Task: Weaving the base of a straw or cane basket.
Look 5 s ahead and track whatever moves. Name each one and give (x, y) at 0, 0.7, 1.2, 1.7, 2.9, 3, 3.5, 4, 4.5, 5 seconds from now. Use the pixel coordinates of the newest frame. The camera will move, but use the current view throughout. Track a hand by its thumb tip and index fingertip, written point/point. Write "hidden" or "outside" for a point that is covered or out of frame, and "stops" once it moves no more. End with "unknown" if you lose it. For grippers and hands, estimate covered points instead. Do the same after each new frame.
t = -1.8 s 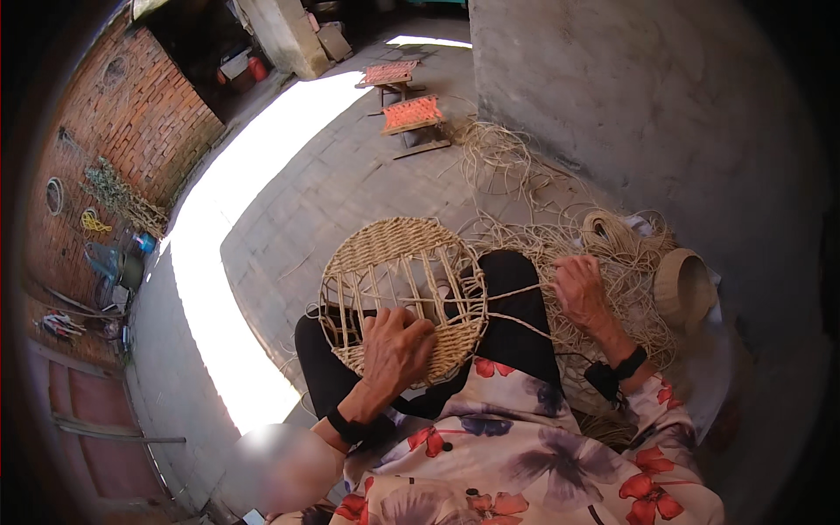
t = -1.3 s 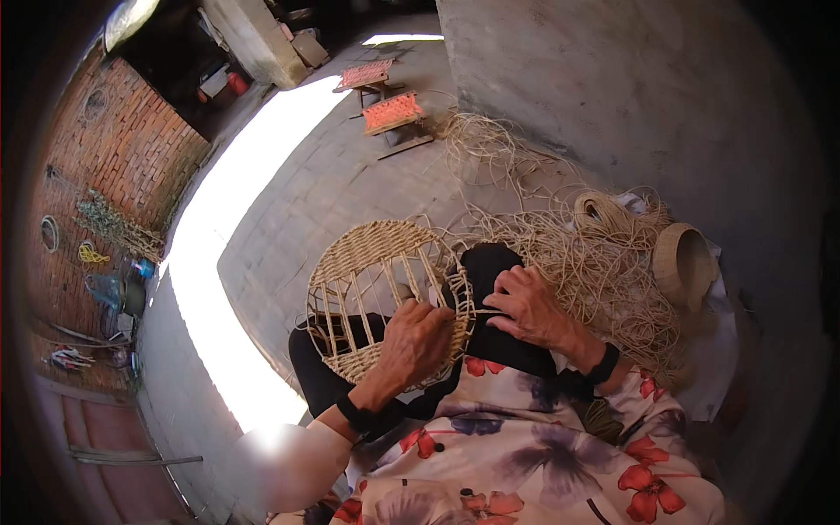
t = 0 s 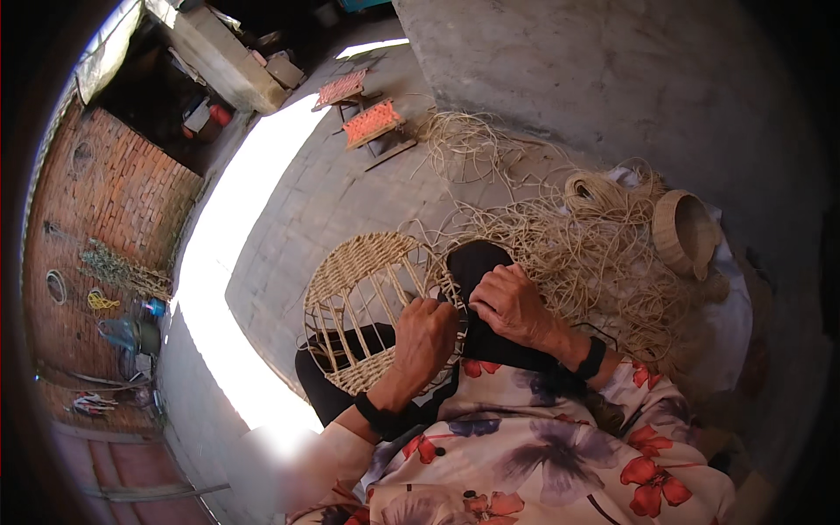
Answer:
straw cord strand: (465, 307) (462, 305) (454, 301) (456, 314) (439, 274) (441, 273) (446, 280) (409, 311) (395, 279) (410, 301)
left hand: (451, 319)/(448, 320) (451, 311)/(447, 313) (443, 310)/(448, 295) (454, 326)/(449, 314) (428, 300)/(423, 301) (431, 295)/(429, 291) (434, 314)/(435, 293) (382, 337)/(391, 324) (387, 281)/(393, 280) (399, 303)/(396, 261)
right hand: (474, 306)/(478, 300) (474, 311)/(476, 305) (470, 318)/(464, 306) (468, 311)/(468, 300) (456, 337)/(448, 312) (452, 339)/(447, 310) (453, 339)/(452, 311) (439, 338)/(421, 324) (422, 367)/(410, 338) (414, 354)/(418, 336)

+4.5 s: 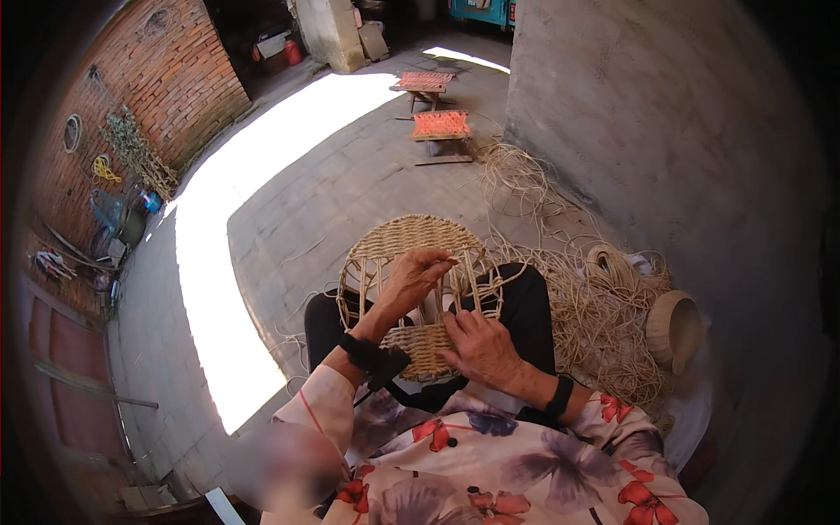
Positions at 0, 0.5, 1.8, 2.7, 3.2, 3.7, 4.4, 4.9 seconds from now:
round woven basket base: (420, 297) (420, 297) (420, 297) (416, 297) (421, 294) (407, 298) stops
straw cord strand: (451, 266) (454, 292) (424, 278) (366, 304) (385, 292) (368, 310) (308, 337) (355, 327)
left hand: (446, 264)/(447, 267) (440, 290)/(450, 252) (413, 269)/(413, 270) (348, 305)/(352, 302) (380, 296)/(381, 285) (368, 311)/(368, 288) (247, 333)/(247, 324) (346, 332)/(342, 327)
right hand: (444, 355)/(446, 324) (443, 340)/(450, 325) (414, 353)/(423, 328) (389, 351)/(383, 326) (381, 352)/(380, 330) (393, 349)/(384, 331) (370, 325)/(368, 322) (374, 323)/(373, 320)

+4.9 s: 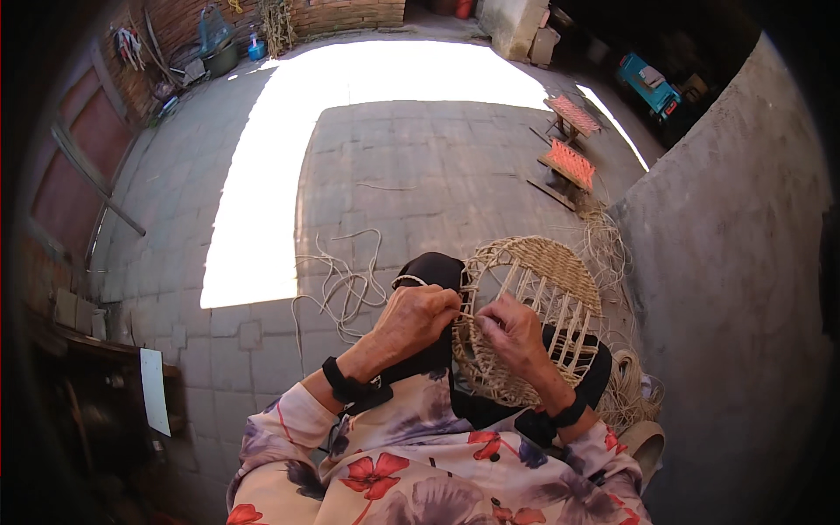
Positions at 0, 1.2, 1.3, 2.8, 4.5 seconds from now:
straw cord strand: (465, 314) (412, 300) (413, 301) (534, 279) (550, 332)
left hand: (457, 315)/(456, 307) (461, 314)/(463, 322) (461, 315)/(462, 322) (485, 325)/(476, 325) (526, 348)/(522, 345)
right hand: (482, 321)/(483, 317) (474, 312)/(465, 291) (475, 313)/(466, 293) (528, 277)/(519, 275) (562, 353)/(560, 347)

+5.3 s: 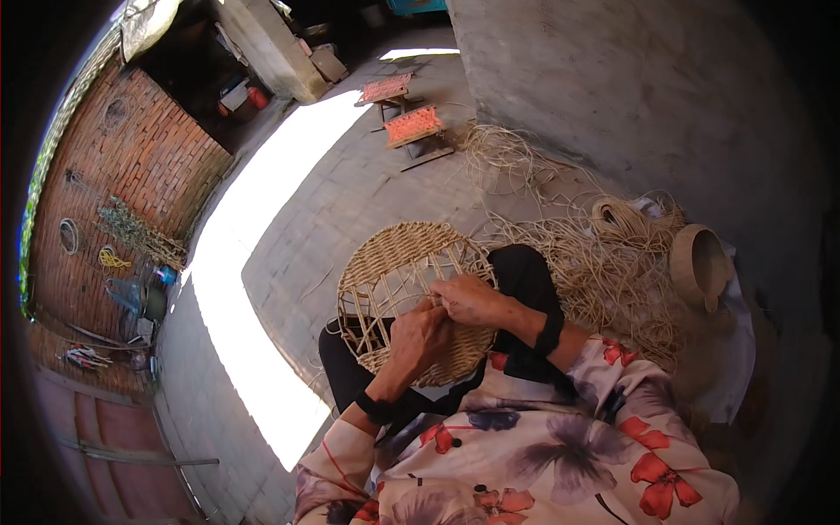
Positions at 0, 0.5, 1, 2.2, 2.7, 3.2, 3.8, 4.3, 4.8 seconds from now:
straw cord strand: (430, 293) (501, 281) (495, 290) (467, 276) (494, 297) (490, 306) (496, 264) (470, 295) (469, 299)
left hand: (449, 320)/(446, 320) (469, 308)/(468, 306) (471, 306)/(470, 305) (481, 310)/(483, 301) (481, 297)/(481, 292) (486, 308)/(480, 298) (461, 291)/(456, 297) (458, 283)/(464, 259) (450, 304)/(458, 293)
right hand: (443, 301)/(438, 293) (512, 265)/(510, 269) (507, 289)/(505, 273) (465, 259)/(470, 263) (508, 303)/(510, 296) (501, 303)/(505, 299) (518, 248)/(517, 251) (483, 324)/(482, 303) (487, 323)/(485, 306)

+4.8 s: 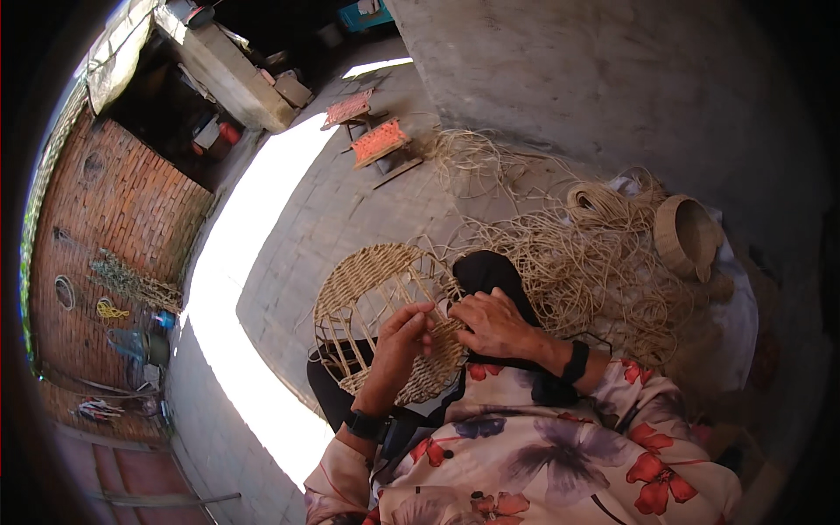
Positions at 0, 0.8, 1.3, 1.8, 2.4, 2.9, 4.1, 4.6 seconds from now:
straw cord strand: (440, 312) (417, 336) (410, 342) (421, 330) (376, 362) (382, 346) hidden hidden
left hand: (420, 320)/(428, 308) (392, 334)/(401, 326) (386, 310)/(376, 277) (417, 342)/(422, 308) (373, 367)/(372, 368) (375, 352)/(378, 330) (356, 376)/(357, 375) (350, 380)/(350, 380)
right hand: (462, 333)/(458, 316) (444, 332)/(428, 325) (430, 349)/(427, 336) (437, 339)/(426, 332) (393, 361)/(385, 355) (398, 346)/(395, 341) (573, 273)/(574, 276) (577, 291)/(578, 293)

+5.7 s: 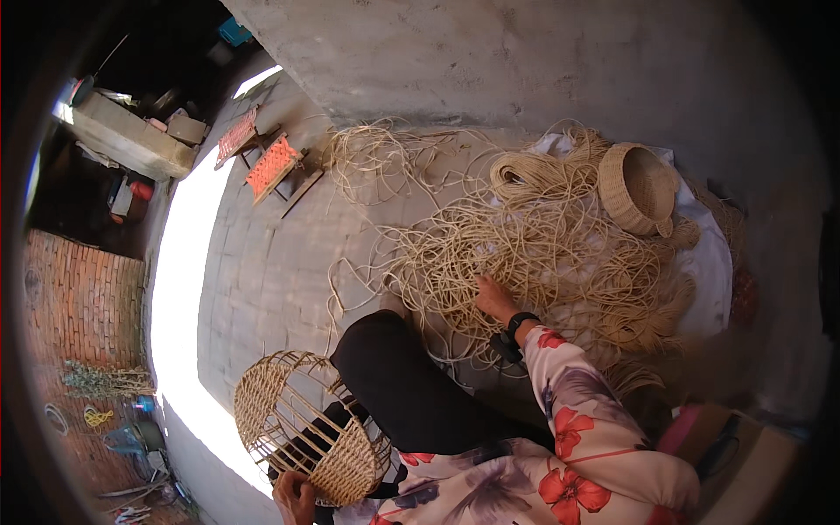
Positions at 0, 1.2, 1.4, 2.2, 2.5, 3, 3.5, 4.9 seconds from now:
long straw cord strand: (478, 278) (366, 399) (367, 500) (318, 395) (406, 442) (381, 518) (262, 493) (378, 503)
left hand: (303, 484)/(304, 483) (323, 477)/(311, 458) (378, 514)/(382, 493) (208, 498)/(215, 493) (202, 490)/(207, 480) (229, 497)/(266, 500) (191, 511)/(203, 508) (413, 478)/(428, 467)
right hand: (479, 297)/(479, 286) (392, 423)/(397, 415) (367, 505)/(360, 494) (604, 89)/(598, 96) (662, 56)/(656, 24) (313, 468)/(265, 439) (349, 484)/(347, 479) (381, 487)/(351, 479)

